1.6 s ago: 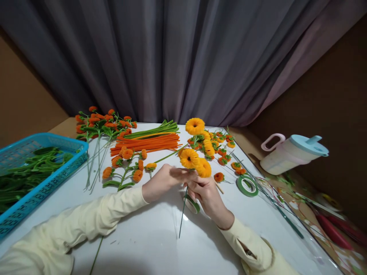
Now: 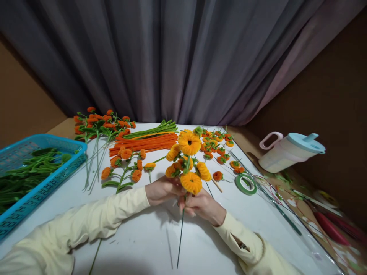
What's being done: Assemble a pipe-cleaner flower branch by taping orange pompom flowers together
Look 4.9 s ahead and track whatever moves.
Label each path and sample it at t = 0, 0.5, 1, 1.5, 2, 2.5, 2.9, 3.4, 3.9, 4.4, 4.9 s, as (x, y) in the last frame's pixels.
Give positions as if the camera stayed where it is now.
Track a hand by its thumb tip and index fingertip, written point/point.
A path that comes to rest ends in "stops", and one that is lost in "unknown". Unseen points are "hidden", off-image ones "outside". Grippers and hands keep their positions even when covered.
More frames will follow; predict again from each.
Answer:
yellow-orange pompom flower branch: (188, 166) (190, 158) (191, 159) (187, 160) (182, 160) (181, 162) (182, 163) stops
left hand: (192, 192)/(192, 194) (194, 175)/(196, 184) (194, 174)/(200, 182) (195, 174)/(200, 177) (190, 173)/(190, 179) (186, 178)/(182, 186) (186, 180)/(177, 190) (185, 178)/(187, 189) (187, 181)/(188, 190) (185, 181)/(188, 191) (184, 180)/(187, 189)
right hand: (184, 202)/(181, 210) (183, 180)/(189, 195) (182, 186)/(184, 196) (186, 181)/(190, 191) (180, 180)/(181, 191) (189, 174)/(191, 174) (192, 181)/(197, 189) (196, 186)/(190, 175) (192, 172)/(187, 159) (198, 176)/(188, 167) (207, 177)/(196, 172)

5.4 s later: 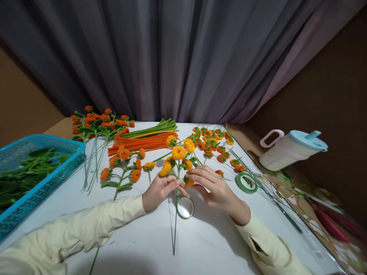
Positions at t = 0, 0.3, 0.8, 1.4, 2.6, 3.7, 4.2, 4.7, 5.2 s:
light green floral tape roll: (185, 207) (185, 207) (185, 207) (185, 207) (192, 213) hidden (191, 208) stops
left hand: (184, 180)/(186, 190) (183, 180)/(186, 189) (180, 174)/(184, 180) (180, 178)/(185, 184) (182, 185)/(169, 194) (184, 181)/(188, 189) (184, 183)/(189, 185) (183, 182)/(188, 186) (181, 180)/(187, 189)
right hand: (194, 184)/(186, 178) (201, 186)/(196, 183) (178, 192)/(177, 186) (174, 189)/(175, 194) (174, 196)/(187, 207) (180, 190)/(182, 200) (181, 187)/(185, 198) (179, 188)/(182, 198) (178, 190)/(179, 198)

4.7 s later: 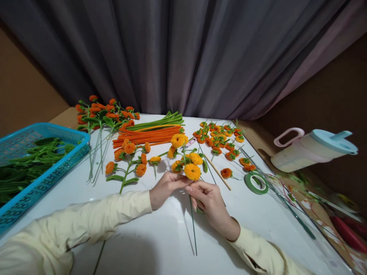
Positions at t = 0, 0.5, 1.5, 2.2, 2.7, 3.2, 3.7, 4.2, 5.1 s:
light green floral tape roll: (201, 209) (200, 208) (198, 206) (197, 207) (201, 201) stops
green pipe-cleaner leaf: (205, 165) (205, 165) (205, 165) (205, 165) (205, 165) (207, 161) (216, 165) (213, 174) (199, 174)
right hand: (187, 186)/(190, 197) (187, 188)/(186, 196) (187, 186)/(190, 201) (184, 187)/(182, 191) (198, 182)/(195, 188) (214, 164)/(208, 163) (223, 165)/(214, 166) (218, 170)/(214, 171) (211, 174)/(201, 170)

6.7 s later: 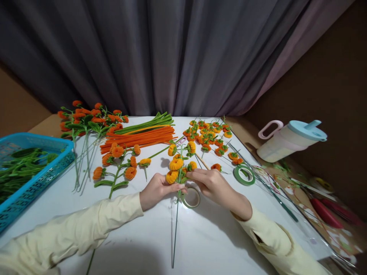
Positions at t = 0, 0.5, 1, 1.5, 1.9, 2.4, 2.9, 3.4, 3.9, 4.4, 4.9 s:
yellow-orange pompom flower branch: (179, 165) (176, 162) (173, 162) (173, 163) (172, 163) (172, 162) (172, 164) (173, 164) (175, 166) (174, 165) (171, 165)
light green floral tape roll: (190, 197) (190, 197) (190, 196) (200, 207) (198, 205) hidden hidden hidden hidden hidden hidden
green pipe-cleaner leaf: (183, 177) (186, 174) (185, 173) (185, 171) (184, 170) (182, 168) (184, 171) (185, 172) (186, 174) (186, 174) (180, 171)
left hand: (184, 186)/(187, 190) (183, 181)/(185, 185) (181, 180)/(182, 184) (181, 180)/(182, 184) (182, 180)/(184, 179) (180, 179)/(183, 178) (182, 181)/(184, 177) (182, 182)/(185, 182) (183, 185)/(185, 186) (182, 182)/(186, 180) (181, 178)/(185, 176)
right hand: (193, 178)/(185, 181) (178, 198)/(186, 190) (176, 191)/(182, 185) (176, 189)/(176, 191) (175, 193)/(177, 190) (176, 193)/(177, 187) (178, 194)/(180, 197) (178, 194)/(179, 197) (183, 194)/(183, 203) (183, 190)/(186, 202) (183, 187)/(188, 198)

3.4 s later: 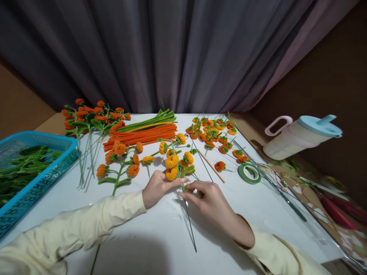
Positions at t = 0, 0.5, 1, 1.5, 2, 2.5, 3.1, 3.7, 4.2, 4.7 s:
yellow-orange pompom flower branch: (176, 162) (177, 164) (177, 163) (174, 163) (186, 158) (206, 168) (207, 154) (177, 154) (178, 157) (183, 159)
light green floral tape roll: hidden hidden hidden hidden (184, 219) (174, 259) (188, 211) (198, 208) (198, 224) (200, 218)
green pipe-cleaner leaf: (188, 170) (189, 172) (189, 172) (183, 169) (195, 174) (208, 205) (198, 180) (184, 178) (174, 177) (179, 173)
left hand: (186, 180)/(188, 180) (186, 183)/(188, 184) (185, 180)/(189, 178) (184, 176)/(188, 174) (195, 188)/(191, 193) (194, 218)/(197, 214) (186, 186)/(194, 180) (192, 175)/(177, 187) (194, 186)/(181, 191) (175, 194)/(181, 188)
right hand: (181, 192)/(182, 195) (186, 192)/(186, 202) (187, 188)/(189, 200) (186, 185)/(191, 196) (187, 200)/(189, 210) (185, 248)/(180, 243) (185, 195)/(191, 203) (184, 183)/(182, 193) (189, 197)/(183, 206) (188, 194)/(188, 204)

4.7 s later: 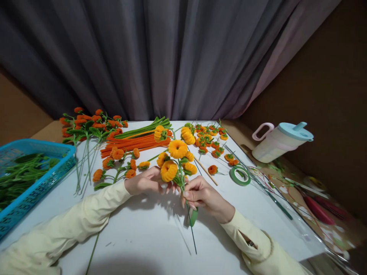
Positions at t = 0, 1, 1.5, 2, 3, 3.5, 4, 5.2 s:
light green floral tape roll: (193, 216) (187, 206) (174, 205) (174, 205) (190, 230) (189, 225) (204, 213) hidden
green pipe-cleaner leaf: (174, 175) (183, 169) (179, 173) (179, 173) (180, 174) (180, 174) (180, 174) (180, 169)
left hand: (169, 194)/(175, 188) (180, 179)/(172, 186) (178, 180)/(173, 185) (178, 179)/(177, 184) (176, 182)/(174, 188) stops
right hand: (182, 194)/(182, 204) (177, 186)/(173, 191) (189, 175)/(181, 171) (188, 177)/(183, 174) (198, 212)/(193, 199) (199, 236)/(193, 240) (211, 211)/(207, 191) (187, 180)/(180, 178)

